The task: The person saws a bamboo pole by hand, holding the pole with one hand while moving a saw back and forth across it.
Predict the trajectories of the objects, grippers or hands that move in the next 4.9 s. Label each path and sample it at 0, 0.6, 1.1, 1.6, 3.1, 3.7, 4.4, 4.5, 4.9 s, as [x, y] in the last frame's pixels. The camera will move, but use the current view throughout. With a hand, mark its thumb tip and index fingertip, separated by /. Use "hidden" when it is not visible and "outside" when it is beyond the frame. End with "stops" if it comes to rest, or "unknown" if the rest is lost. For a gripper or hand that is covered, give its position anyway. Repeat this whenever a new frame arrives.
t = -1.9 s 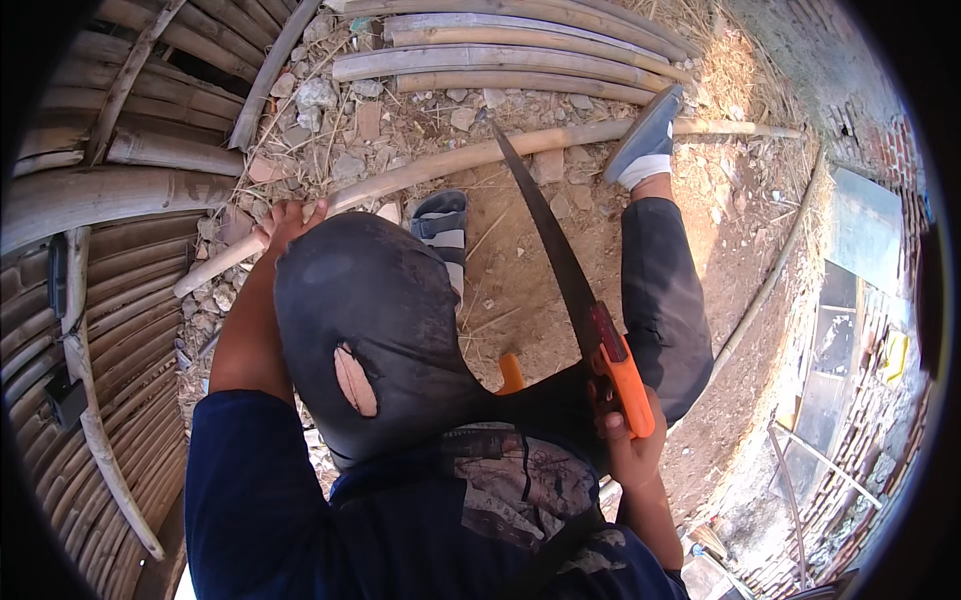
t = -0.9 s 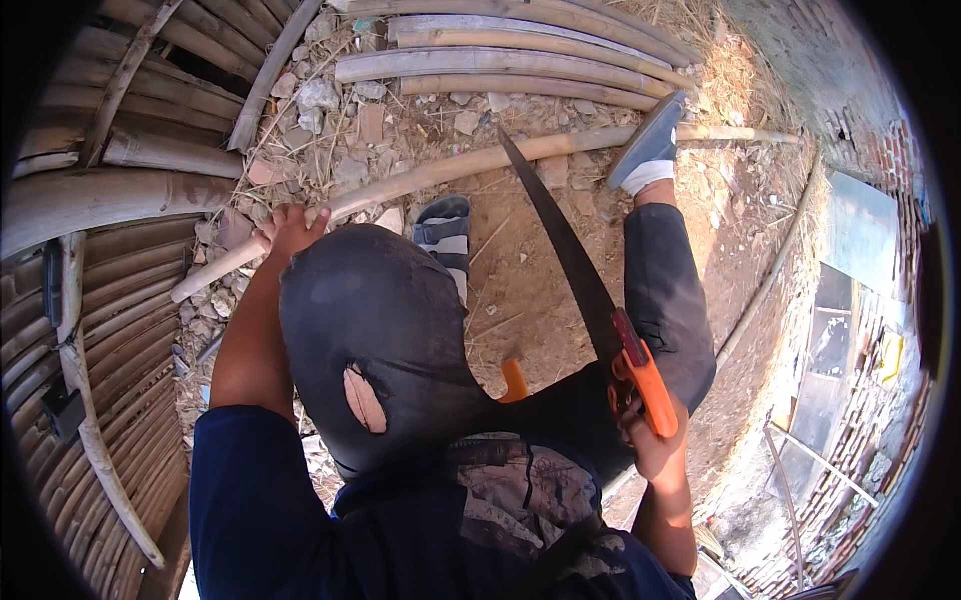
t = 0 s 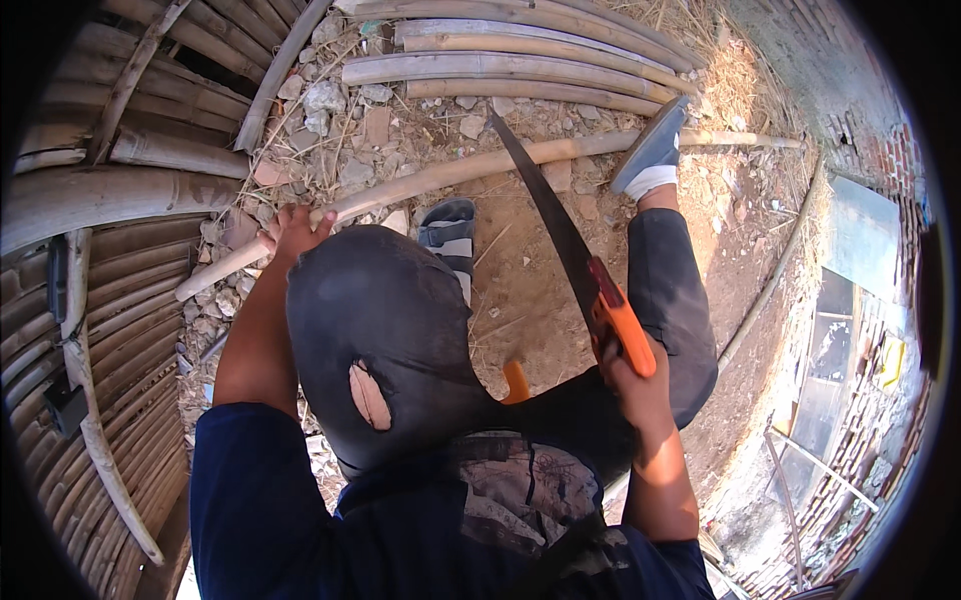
hand saw with orange handle: [577, 258] [589, 298] [585, 305] [567, 248] [568, 247] [566, 266] [569, 265] [547, 221] [579, 258]
right hand: [608, 352]/[599, 340] [616, 392]/[611, 365] [603, 423]/[609, 411] [586, 360]/[587, 353] [592, 360]/[597, 355] [583, 373]/[586, 369] [586, 365]/[589, 363] [563, 323]/[567, 320] [599, 353]/[597, 352]

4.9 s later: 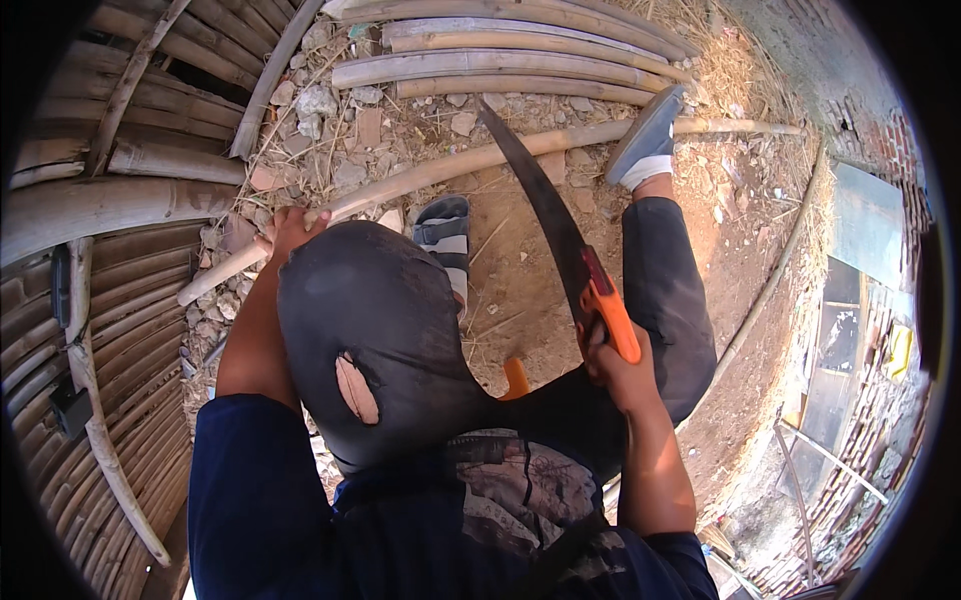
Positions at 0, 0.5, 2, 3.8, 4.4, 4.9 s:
hand saw with orange handle: [568, 249] [535, 224] [549, 223] [550, 215] [566, 246] [608, 283]
right hand: [593, 345]/[591, 344] [552, 323]/[555, 320] [580, 322]/[582, 322] [592, 311]/[593, 314] [616, 353]/[615, 349] [650, 393]/[646, 393]

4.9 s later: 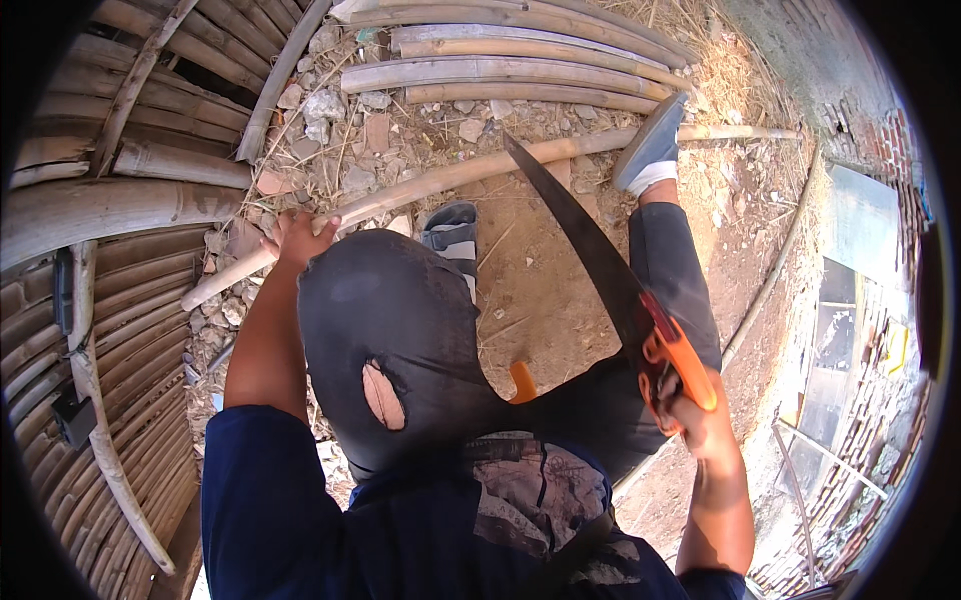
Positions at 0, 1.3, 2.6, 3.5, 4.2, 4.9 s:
hand saw with orange handle: [620, 291] [592, 264] [568, 244] [580, 297] [576, 293] [574, 283]
left hand: [340, 222]/[315, 219] [370, 227]/[352, 209] [364, 227]/[354, 211] [366, 227]/[354, 211] [358, 225]/[356, 218] [364, 237]/[358, 221]
right hand: [660, 395]/[656, 395] [629, 360]/[625, 344] [599, 340]/[601, 333] [612, 404]/[608, 381] [607, 399]/[610, 391] [608, 386]/[609, 375]

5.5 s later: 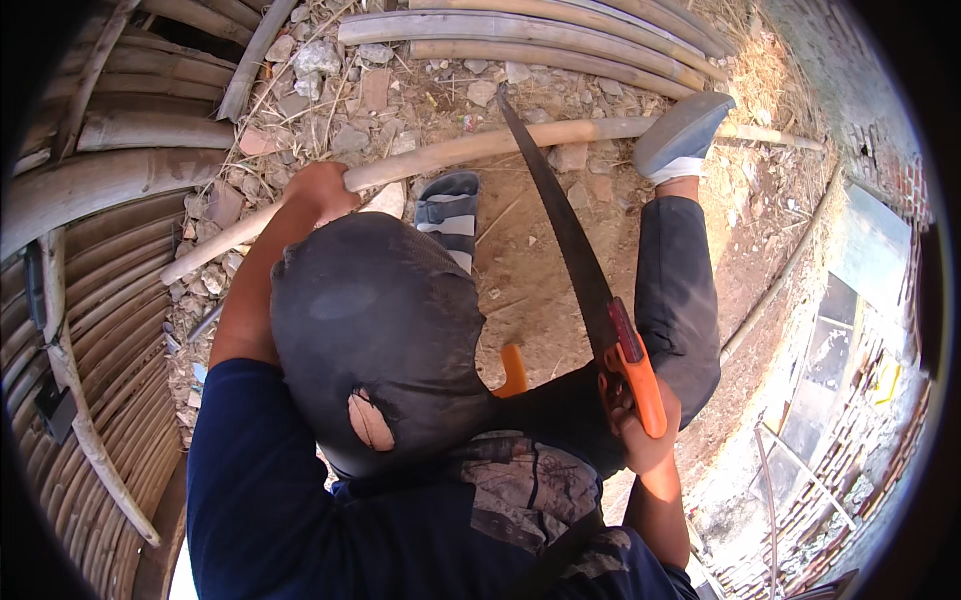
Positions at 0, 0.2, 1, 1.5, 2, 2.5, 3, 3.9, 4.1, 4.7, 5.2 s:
hand saw with orange handle: [593, 291] [594, 287] [584, 280] [563, 233] [577, 259] [584, 283] [584, 250] [562, 245] [586, 274] [574, 253] [591, 299]
right hand: [622, 416]/[620, 396] [622, 411]/[622, 390] [593, 389]/[595, 371] [586, 352]/[581, 334] [587, 361]/[586, 349] [600, 393]/[592, 358] [606, 362]/[604, 351] [600, 377]/[600, 368] [610, 385]/[600, 360] [591, 367]/[593, 360] [608, 403]/[605, 391]

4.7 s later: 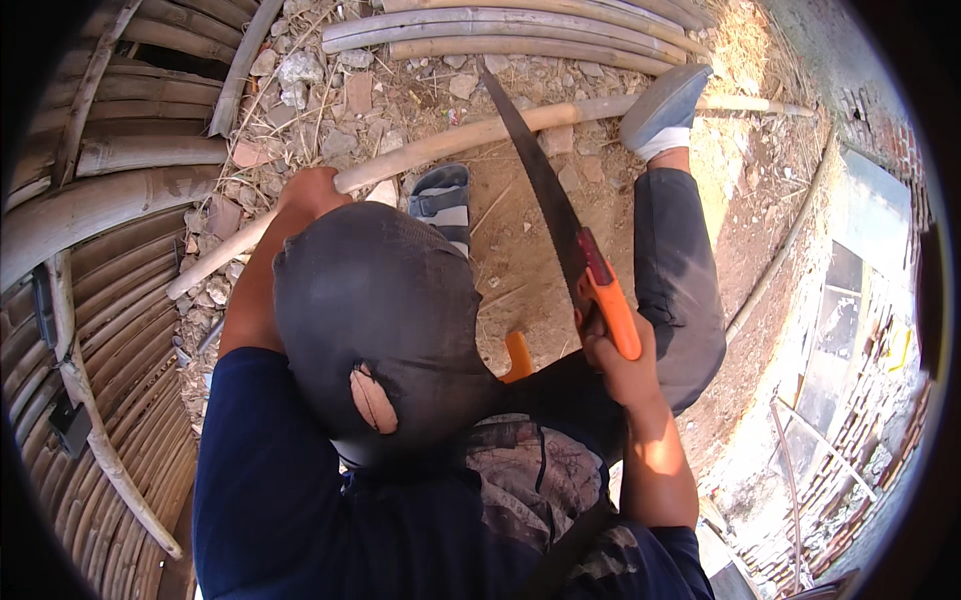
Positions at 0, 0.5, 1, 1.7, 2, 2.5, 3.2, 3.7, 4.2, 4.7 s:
hand saw with orange handle: [568, 234] [588, 278] [582, 267] [621, 264] [604, 278] [579, 268] [566, 248] [578, 264] [577, 263] [562, 233]
right hand: [592, 346]/[594, 339] [611, 382]/[608, 370] [606, 378]/[603, 365] [637, 389]/[645, 380] [625, 400]/[631, 392] [610, 384]/[609, 368] [587, 368]/[586, 353] [610, 385]/[612, 375] [601, 381]/[604, 371] [595, 352]/[589, 336]

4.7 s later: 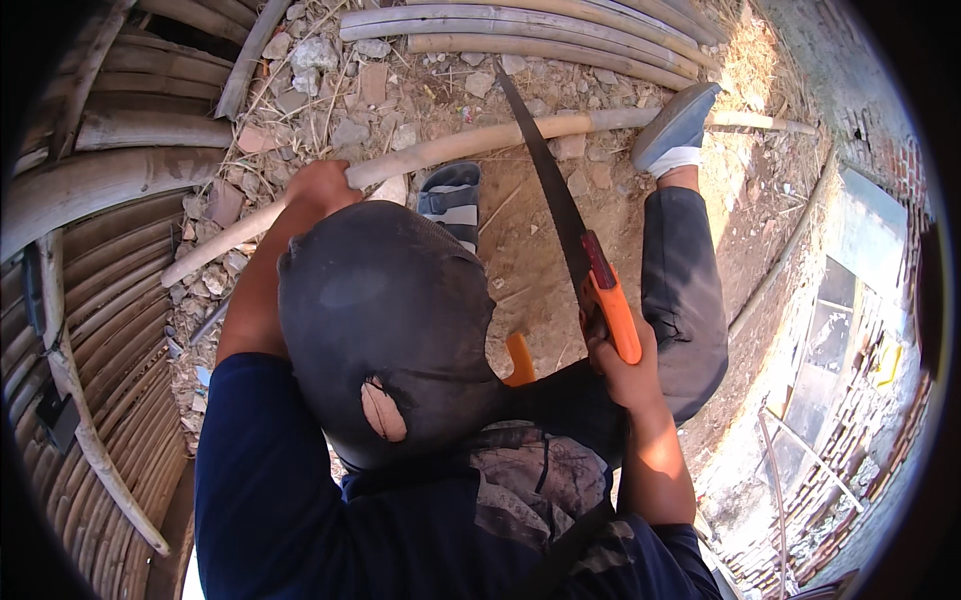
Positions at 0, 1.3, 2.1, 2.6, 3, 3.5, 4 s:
hand saw with orange handle: [574, 235] [603, 275] [586, 275] [571, 241] [569, 235] [563, 225] [566, 237]
right hand: [603, 355]/[598, 339] [627, 394]/[638, 380] [600, 391]/[606, 381] [582, 352]/[588, 341] [583, 339]/[587, 335] [573, 333]/[571, 322] [579, 342]/[578, 329]

